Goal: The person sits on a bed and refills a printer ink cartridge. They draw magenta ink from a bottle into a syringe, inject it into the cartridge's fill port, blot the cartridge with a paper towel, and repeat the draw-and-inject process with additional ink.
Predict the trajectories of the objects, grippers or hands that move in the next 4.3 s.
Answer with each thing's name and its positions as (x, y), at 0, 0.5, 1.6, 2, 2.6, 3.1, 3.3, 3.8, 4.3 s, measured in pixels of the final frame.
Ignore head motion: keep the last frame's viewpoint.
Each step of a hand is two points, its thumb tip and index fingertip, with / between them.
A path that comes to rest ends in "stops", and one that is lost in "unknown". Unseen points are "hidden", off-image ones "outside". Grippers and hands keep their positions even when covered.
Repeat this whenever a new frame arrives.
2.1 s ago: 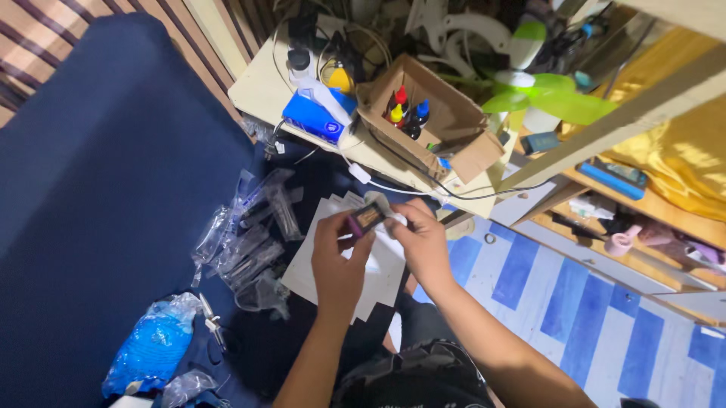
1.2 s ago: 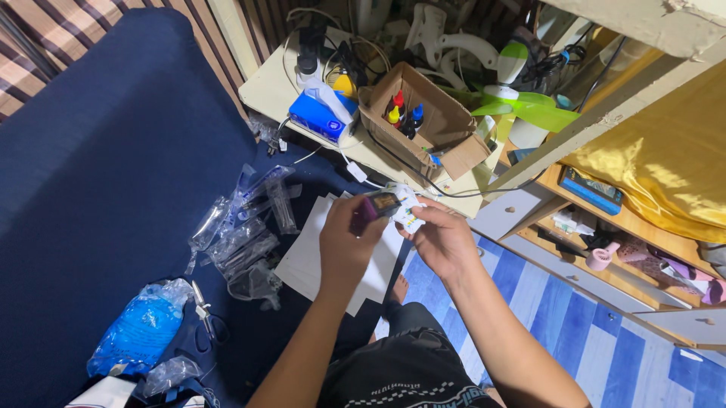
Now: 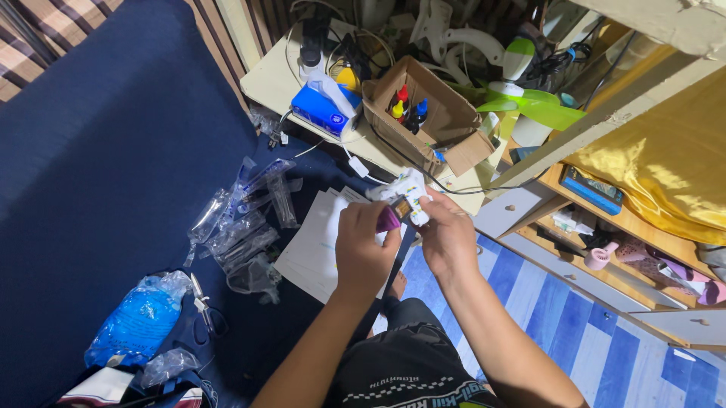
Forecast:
black ink cartridge with magenta lid: (394, 214) (342, 208) (380, 150) (392, 132) (400, 134) (399, 131) (399, 128) (398, 120) (411, 85)
crumpled ink-stained paper towel: (407, 190) (369, 226) (342, 246) stops
clear syringe with magenta-stained tip: hidden hidden hidden hidden hidden hidden hidden (434, 138) (442, 110)
left hand: (394, 225)/(387, 205) (350, 220)/(335, 209) (396, 138)/(394, 129) (395, 140)/(388, 129) (401, 135)/(399, 121) (398, 130)/(398, 121) (399, 127)/(398, 118) (393, 120)/(396, 111) (403, 90)/(401, 78)
right hand: (425, 199)/(420, 186) (379, 226)/(382, 203) (469, 156)/(465, 147) (441, 179)/(429, 157) (430, 163)/(433, 162) (417, 166)/(420, 170) (417, 163)/(415, 164) (445, 148)/(438, 141) (463, 120)/(452, 110)

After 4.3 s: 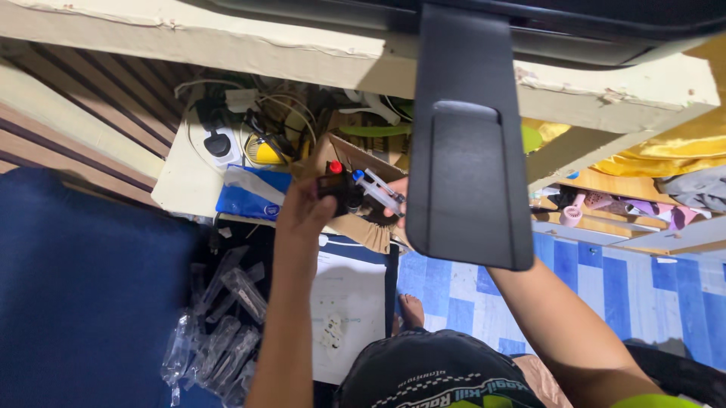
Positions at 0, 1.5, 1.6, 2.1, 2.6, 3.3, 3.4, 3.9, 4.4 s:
black ink cartridge with magenta lid: (337, 190) hidden hidden (424, 256) (433, 262) (479, 263) (479, 263) (480, 261) (454, 263)
clear syringe with magenta-stained tip: (381, 195) (470, 209) (471, 216) (491, 240) (511, 245) (566, 259) (563, 260) (556, 263) (459, 239)
clear syringe with yellowish barrel: (383, 185) hidden hidden (460, 212) (478, 223) (528, 231) (526, 232) (527, 232) hidden
clear needle cap: hidden (513, 171) (521, 176) (576, 206) (596, 210) (671, 250) (669, 250) (660, 246) (509, 201)
left hand: (331, 202)/(323, 184) (367, 243)/(361, 215) (385, 256)/(375, 230) (401, 279)/(392, 252) (420, 275)/(411, 239) (473, 277)/(469, 228) (471, 276)/(467, 226) (468, 274)/(471, 228) (354, 204)/(344, 183)
right hand: (408, 203)/(392, 187) (484, 212)/(476, 183) (487, 214)/(486, 188) (514, 238)/(529, 219) (544, 251)/(545, 223) (589, 270)/(621, 227) (583, 272)/(620, 231) (576, 272)/(603, 246) (476, 229)/(479, 211)

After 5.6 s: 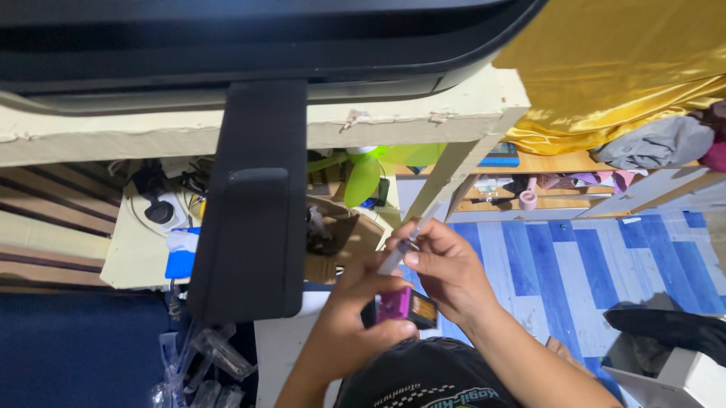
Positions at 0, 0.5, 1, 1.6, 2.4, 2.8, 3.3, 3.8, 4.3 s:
black ink cartridge with magenta lid: (406, 308) (474, 343) (488, 374) (503, 370) (518, 286) (545, 273) (571, 257) (566, 256) (559, 238)
clear syringe with magenta-stained tip: (396, 256) (458, 282) (469, 306) (483, 299) (483, 234) (518, 229) (487, 308) (478, 314) (440, 262)
clear needle cap: (425, 220) (497, 235) (673, 195) (621, 219) hidden hidden hidden hidden hidden
left hand: (408, 335)/(400, 288) (475, 371)/(470, 328) (485, 400)/(481, 361) (498, 403)/(499, 342) (529, 309)/(520, 268) (571, 305)/(549, 247) (482, 341)/(467, 300) (473, 340)/(460, 302) (431, 281)/(422, 259)
right hand: (409, 259)/(405, 237) (514, 232)/(485, 236) (706, 185)/(665, 196) (654, 215)/(626, 211) (558, 277)/(524, 257) (579, 279)/(535, 246) (614, 241)/(557, 237) (611, 242)/(551, 236) (599, 224)/(565, 225)

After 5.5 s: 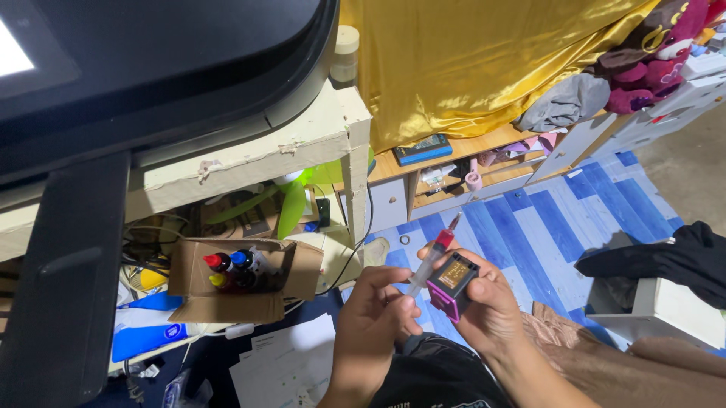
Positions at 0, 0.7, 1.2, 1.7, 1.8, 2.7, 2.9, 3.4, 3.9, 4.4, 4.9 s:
black ink cartridge with magenta lid: (453, 283) (449, 264) (472, 238) (463, 241) (462, 245) (441, 251) (434, 260) (420, 260) (429, 256) (531, 100) outside
clear syringe with magenta-stained tip: (427, 266) (411, 255) (391, 292) (396, 295) (394, 292) (370, 289) (356, 290) (351, 290) (449, 179) outside outside
left hand: (409, 301)/(405, 275) (384, 289)/(393, 263) (369, 319)/(375, 298) (373, 320)/(380, 301) (366, 316)/(374, 299) (331, 303)/(348, 288) (309, 295)/(330, 288) (309, 294)/(326, 280) (473, 137)/(449, 97) outside outside
right hand: (477, 285)/(441, 263) (479, 256)/(443, 241) (506, 222)/(468, 217) (489, 231)/(460, 218) (482, 237)/(457, 220) (457, 250)/(434, 225) (440, 271)/(429, 233) (435, 265)/(420, 239) (456, 278)/(439, 239) (595, 99)/(501, 85) outside

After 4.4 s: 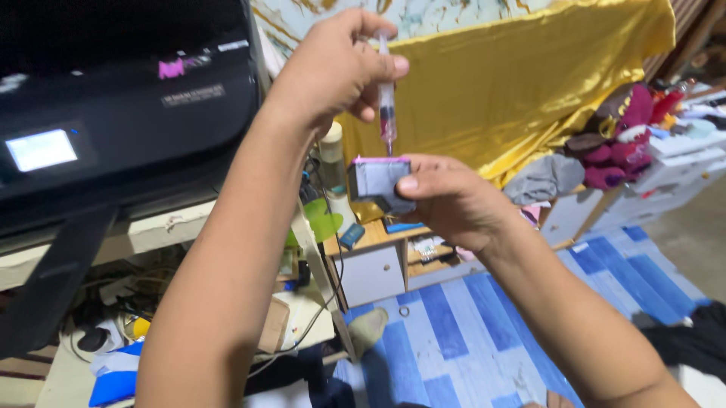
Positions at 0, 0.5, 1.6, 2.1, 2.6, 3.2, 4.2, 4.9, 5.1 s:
black ink cartridge with magenta lid: (381, 184) (409, 114) (410, 124) (484, 147) (485, 151) (408, 169) (429, 161) (415, 167) (413, 168)
clear syringe with magenta-stained tip: (386, 96) (393, 12) (297, 4) (311, 198) (355, 206) (332, 259) (332, 270) (329, 281) (347, 278)
clear needle cap: hidden hidden hidden (496, 178) (460, 186) (422, 195) hidden hidden (428, 198)
left hand: (402, 65)/(394, 35) outside outside (301, 172)/(258, 152) (345, 202)/(320, 192) (304, 262)/(293, 259) (294, 275)/(280, 271) (293, 295)/(284, 293) (316, 295)/(305, 292)
right hand: (405, 184)/(372, 174) (455, 99)/(420, 107) (452, 118)/(416, 127) (510, 144)/(481, 149) (506, 154)/(480, 154) (428, 166)/(407, 170) (455, 156)/(426, 176) (437, 163)/(414, 169) (434, 163)/(413, 171)

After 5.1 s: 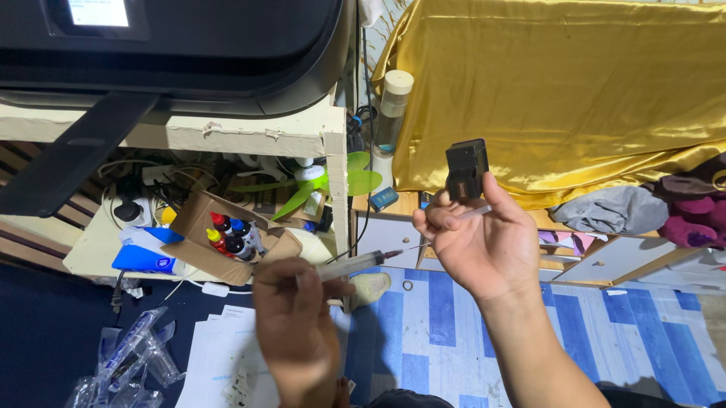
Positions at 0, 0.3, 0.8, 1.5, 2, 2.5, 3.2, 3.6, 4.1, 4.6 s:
black ink cartridge with magenta lid: (466, 170) (468, 170) (459, 169) (430, 177) (398, 186) (329, 240) (289, 227) (291, 246) (254, 356) outside
clear syringe with magenta-stained tip: (347, 266) (355, 258) (355, 255) (374, 254) (349, 263) (315, 317) (232, 278) hidden hidden hidden
clear needle cap: (471, 212) (473, 212) (465, 214) (439, 221) (407, 235) (353, 287) hidden hidden hidden hidden
left hand: (309, 273)/(299, 265) (316, 269)/(312, 260) (316, 264)/(320, 259) (340, 269)/(344, 259) (335, 277)/(324, 265) (311, 323)/(316, 313) (217, 289)/(221, 282) (224, 327)/(244, 308) outside outside
right hand: (494, 172)/(465, 175) (494, 173)/(466, 177) (485, 173)/(453, 176) (457, 181)/(427, 182) (424, 192)/(392, 191) (346, 248)/(325, 252) (293, 239)/(289, 226) (293, 259)/(299, 245) (261, 370)/(261, 346) outside/(276, 393)

